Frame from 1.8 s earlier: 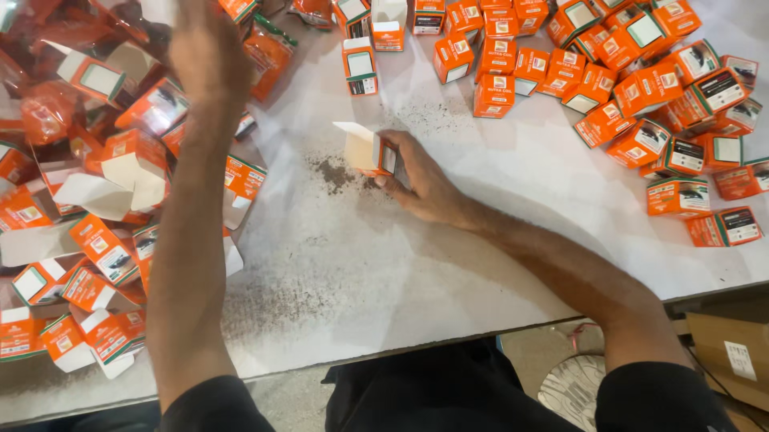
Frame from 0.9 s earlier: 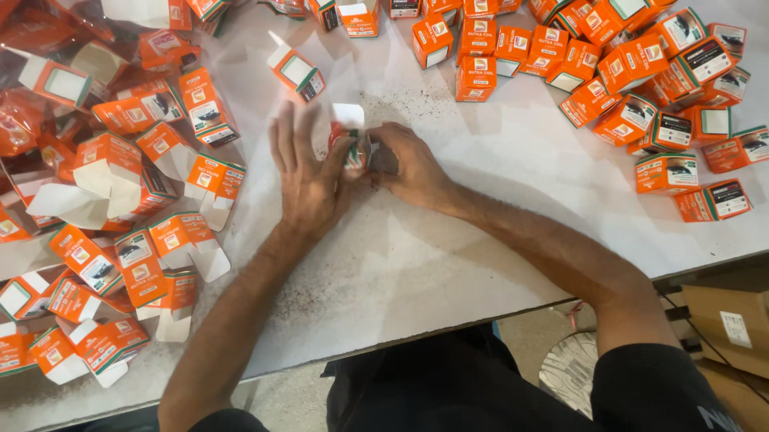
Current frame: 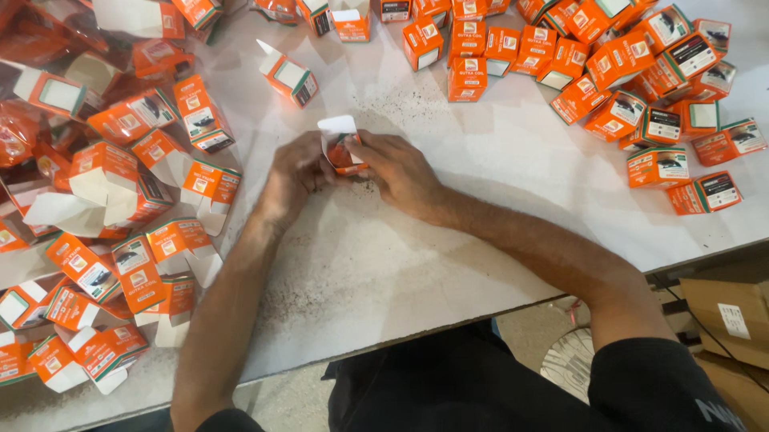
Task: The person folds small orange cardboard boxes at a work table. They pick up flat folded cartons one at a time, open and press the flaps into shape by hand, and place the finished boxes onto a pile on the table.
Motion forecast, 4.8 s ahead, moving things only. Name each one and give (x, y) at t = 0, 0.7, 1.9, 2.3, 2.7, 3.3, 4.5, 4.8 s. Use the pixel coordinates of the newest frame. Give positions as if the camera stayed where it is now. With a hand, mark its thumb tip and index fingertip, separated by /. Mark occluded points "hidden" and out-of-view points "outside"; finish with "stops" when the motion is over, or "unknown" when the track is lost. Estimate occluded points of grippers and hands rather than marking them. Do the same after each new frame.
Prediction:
orange cardboard box: (342, 149) (371, 158) (492, 88) stops
orange cardboard box: (288, 77) (288, 77) (401, 115) (380, 146) (392, 171) (379, 167) (389, 186) (392, 193)
orange and green plastic pouch: (276, 10) (276, 10) (276, 10) (298, 36) (370, 184) (380, 173) hidden hidden
left hand: (323, 149)/(339, 143) (383, 169)/(387, 141) (377, 82)/outside (354, 33)/outside (400, 234)/(395, 224) (411, 205)/(389, 188) (414, 223)/(413, 203) (426, 251)/(419, 222)
right hand: (372, 171)/(350, 139) (399, 176)/(404, 133) (414, 150)/(437, 80) (424, 189)/(430, 121) (428, 242)/(425, 189) (432, 239)/(422, 183) (426, 231)/(431, 167) (427, 229)/(420, 166)

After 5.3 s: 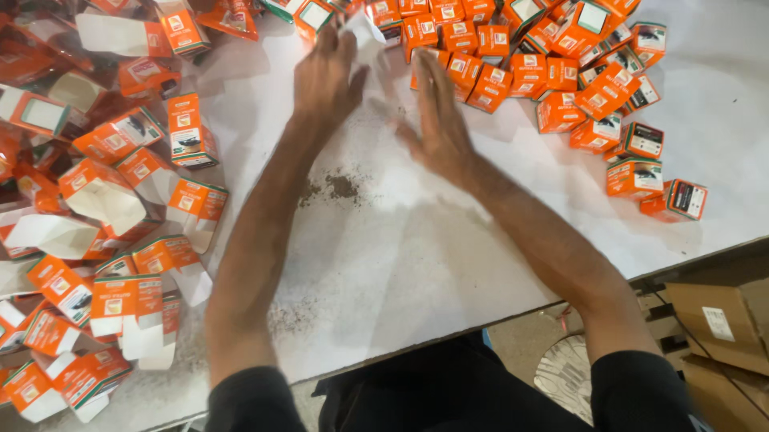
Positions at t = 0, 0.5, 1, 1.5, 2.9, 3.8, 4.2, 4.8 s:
orange cardboard box: (428, 67) (450, 56) stops
orange cardboard box: (364, 38) (359, 116) (352, 122) (357, 122) (369, 118) (451, 19) stops
orange cardboard box: hidden hidden hidden hidden (337, 28) (403, 52) (380, 108) (394, 123)
orange and green plastic pouch: hidden hidden (278, 87) (360, 131) hidden hidden hidden hidden
orange and green plastic pouch: hidden hidden hidden hidden (280, 32) (280, 32) outside (377, 134)
right hand: (385, 118)/(417, 50) (361, 136)/(366, 88) (360, 155)/(358, 108) (366, 157)/(362, 109) (378, 139)/(386, 102) (406, 92)/(400, 49) (381, 134)/(385, 80) (390, 151)/(392, 112)

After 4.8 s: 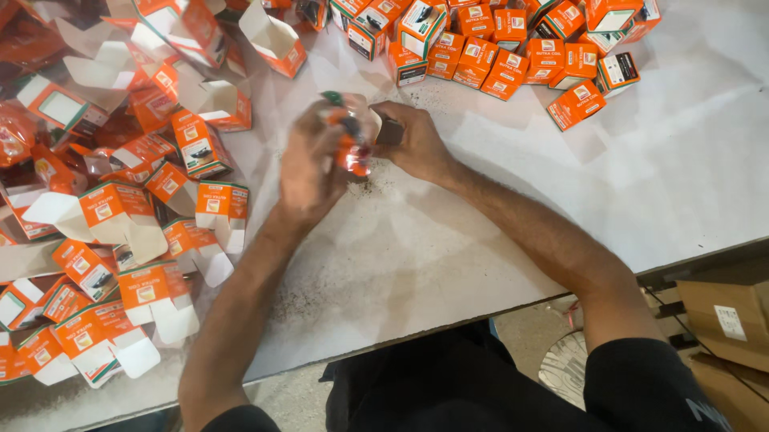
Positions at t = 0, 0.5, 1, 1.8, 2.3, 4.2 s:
left hand: (340, 145)/(335, 111) (371, 148)/(365, 124) (359, 127)/(350, 111) (349, 116)/(346, 121) (359, 126)/(358, 109) (317, 24)/outside
right hand: (365, 153)/(366, 114) (365, 157)/(367, 102) (363, 161)/(365, 95) (366, 147)/(360, 116) (367, 147)/(372, 118) (352, 48)/outside

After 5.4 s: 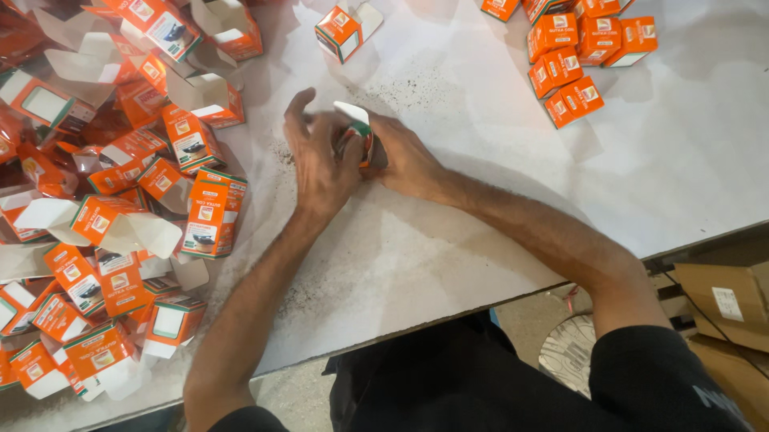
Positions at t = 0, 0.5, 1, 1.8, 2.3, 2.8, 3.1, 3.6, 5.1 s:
orange cardboard box: (342, 32) (342, 32) (342, 32) (342, 32) outside outside outside (384, 28) (368, 123)
orange and green plastic pouch: hidden hidden hidden hidden hidden hidden outside (301, 72) (367, 128)
left hand: (350, 139)/(339, 121) (336, 136)/(336, 133) (345, 130)/(343, 110) (355, 170)/(358, 149) (330, 18)/outside outside (300, 31)/outside (327, 95)/(308, 49) (370, 118)/(361, 117)
right hand: (358, 175)/(352, 104) (360, 166)/(353, 132) (358, 165)/(364, 136) (364, 165)/(359, 146) (349, 88)/(372, 21) (356, 67)/outside (335, 35)/outside (345, 33)/outside (383, 152)/(386, 103)

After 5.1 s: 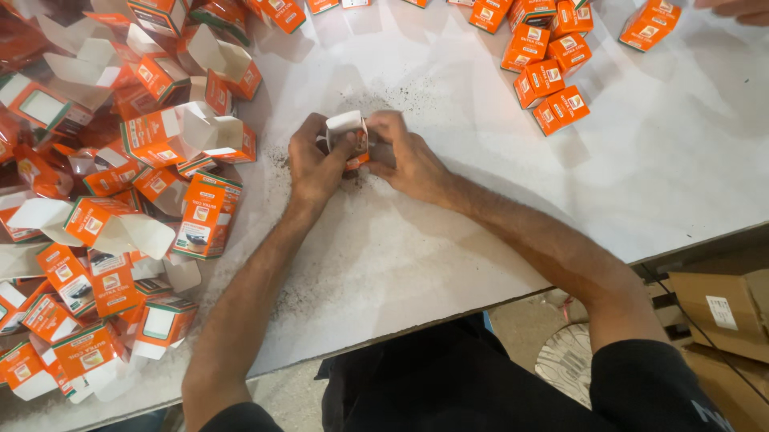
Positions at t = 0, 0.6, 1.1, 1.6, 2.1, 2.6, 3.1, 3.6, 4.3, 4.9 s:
orange cardboard box: (348, 142) (351, 143) (360, 145) (467, 15) stops
orange cardboard box: (231, 139) (231, 139) (231, 139) (233, 121) (358, 110) (358, 129) (364, 139) (356, 125) (353, 132) (350, 135)
orange and green plastic pouch: hidden hidden hidden hidden hidden (286, 38) (326, 157) (355, 143) (357, 142) (350, 138)
left hand: (352, 136)/(344, 135) (347, 140)/(346, 124) (360, 157)/(355, 145) (269, 155)/(264, 129) unknown
right hand: (365, 168)/(367, 123) (366, 166)/(363, 139) (370, 164)/(359, 139) (371, 140)/(385, 76) (358, 142)/(363, 89) (358, 160)/(364, 108) (358, 169)/(360, 125) (364, 163)/(362, 123) (359, 171)/(357, 121) (368, 163)/(370, 112)

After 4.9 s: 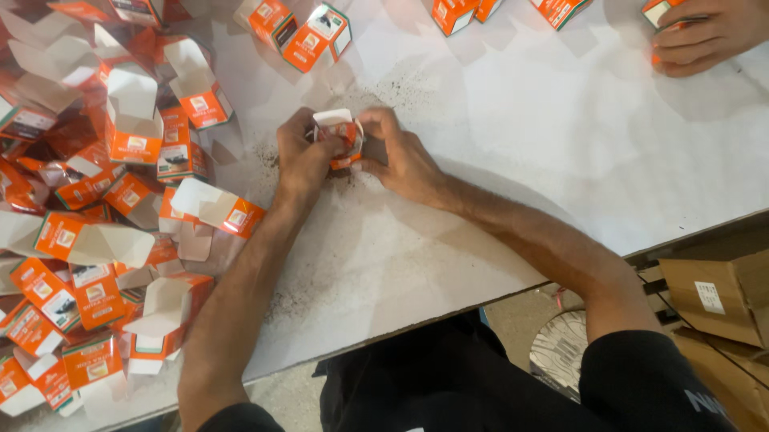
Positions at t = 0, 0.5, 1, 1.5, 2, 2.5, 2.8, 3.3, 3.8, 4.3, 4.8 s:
left hand: (342, 141)/(334, 131) (325, 134)/(334, 132) (335, 147)/(341, 124) (339, 152)/(340, 129) (327, 131)/(330, 126) (334, 134)/(335, 130) (343, 147)/(338, 127) (344, 170)/(341, 138) (341, 152)/(337, 142) (341, 157)/(340, 145) (346, 152)/(344, 143)
right hand: (356, 166)/(357, 114) (369, 168)/(345, 128) (361, 164)/(352, 148) (359, 165)/(361, 129) (352, 166)/(353, 116) (353, 166)/(344, 132) (353, 165)/(348, 143) (363, 164)/(368, 128) (354, 166)/(366, 131) (353, 163)/(358, 124) (355, 162)/(362, 125)

